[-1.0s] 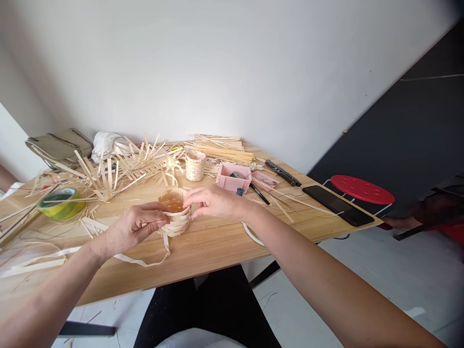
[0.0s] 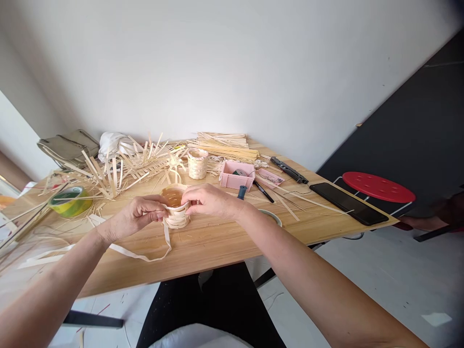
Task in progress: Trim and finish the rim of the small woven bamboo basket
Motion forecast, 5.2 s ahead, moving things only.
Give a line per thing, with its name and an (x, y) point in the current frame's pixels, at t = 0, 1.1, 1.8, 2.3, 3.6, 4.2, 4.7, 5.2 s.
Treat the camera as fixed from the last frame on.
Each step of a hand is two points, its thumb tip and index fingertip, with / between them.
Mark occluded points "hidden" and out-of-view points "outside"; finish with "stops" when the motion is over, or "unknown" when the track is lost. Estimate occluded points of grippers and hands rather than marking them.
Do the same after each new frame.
left hand: (165, 214)/(168, 222) (155, 206)/(161, 214) (173, 221)/(177, 233) (150, 214)/(156, 219) (205, 229)/(213, 226) (216, 237)/(223, 232) (205, 237)/(221, 230) (241, 247)/(260, 239)
right hand: (187, 211)/(185, 211) (190, 212)/(199, 211) (191, 213)/(200, 216) (214, 199)/(210, 199) (242, 244)/(234, 254) (241, 245)/(227, 254) (285, 292)/(293, 322) (337, 307)/(317, 292)

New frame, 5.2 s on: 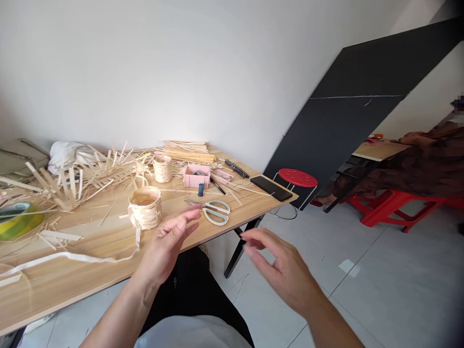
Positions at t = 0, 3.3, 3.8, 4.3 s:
right hand: (247, 247)/(238, 243) (227, 159)/(227, 162) (228, 157)/(228, 159) (228, 155)/(230, 158)

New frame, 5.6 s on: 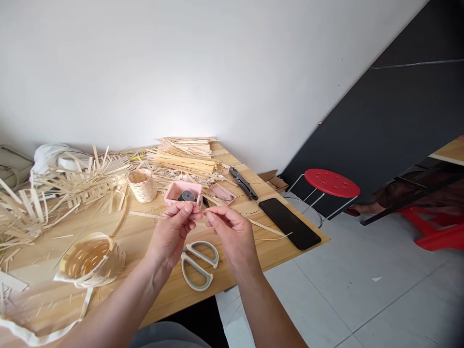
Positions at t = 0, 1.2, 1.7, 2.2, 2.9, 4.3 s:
left hand: (196, 205)/(195, 206) (218, 178)/(217, 181) (236, 175)/(234, 177) (180, 185)/(183, 189) (187, 182)/(179, 183) (180, 198)/(182, 199)
right hand: (207, 213)/(205, 212) (275, 217)/(272, 227) (277, 241)/(274, 251) (230, 217)/(231, 226) (212, 227)/(210, 235) (215, 228)/(211, 237)

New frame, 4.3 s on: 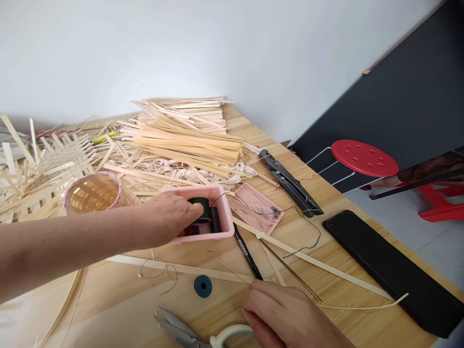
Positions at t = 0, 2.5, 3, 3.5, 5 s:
large dark green thread spool: (200, 211) hidden (184, 210) stops
left hand: (181, 223)/(185, 224) (202, 205)/(222, 219) unknown
right hand: (261, 303)/(258, 330) (276, 308)/(276, 327) outside outside outside

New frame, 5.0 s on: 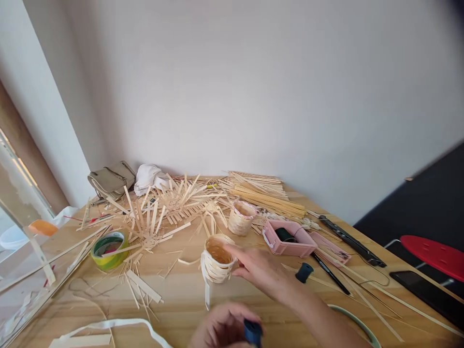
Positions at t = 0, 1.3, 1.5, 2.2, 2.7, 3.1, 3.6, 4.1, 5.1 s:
small woven bamboo basket with loose strip ends: (218, 259) (239, 259) stops
blue spool of reddish-brown thread: hidden (294, 291) (290, 289) (298, 300) (284, 286) (291, 301) (275, 284) (286, 293) (291, 287)
right hand: (238, 264)/(226, 253) (306, 299)/(302, 293) (302, 299)/(300, 289) (327, 281)/(331, 291) outside (316, 300)/(303, 294) (325, 319)/outside (331, 300)/(315, 288) (306, 292)/(296, 286)

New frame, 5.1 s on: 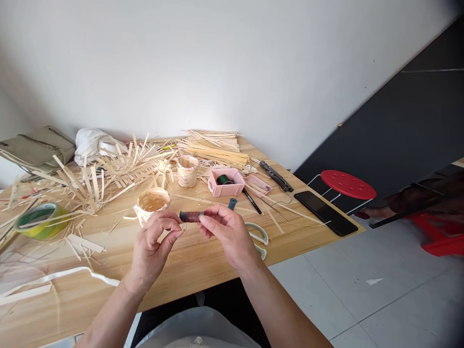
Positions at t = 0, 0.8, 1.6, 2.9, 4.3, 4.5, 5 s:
blue spool of reddish-brown thread: (192, 217) (188, 217) (182, 219) (180, 214) (183, 222) (177, 218) (165, 210)
left hand: (180, 228)/(180, 232) (174, 225)/(168, 216) (182, 218)/(181, 219) (185, 220)/(176, 218) (178, 219)/(178, 227) (175, 218)/(173, 223) (166, 212)/(160, 222)
right hand: (199, 217)/(200, 215) (199, 225)/(195, 217) (198, 220)/(195, 229) (194, 217)/(187, 225) (207, 205)/(203, 215) (212, 200)/(208, 211) (210, 216)/(208, 224)

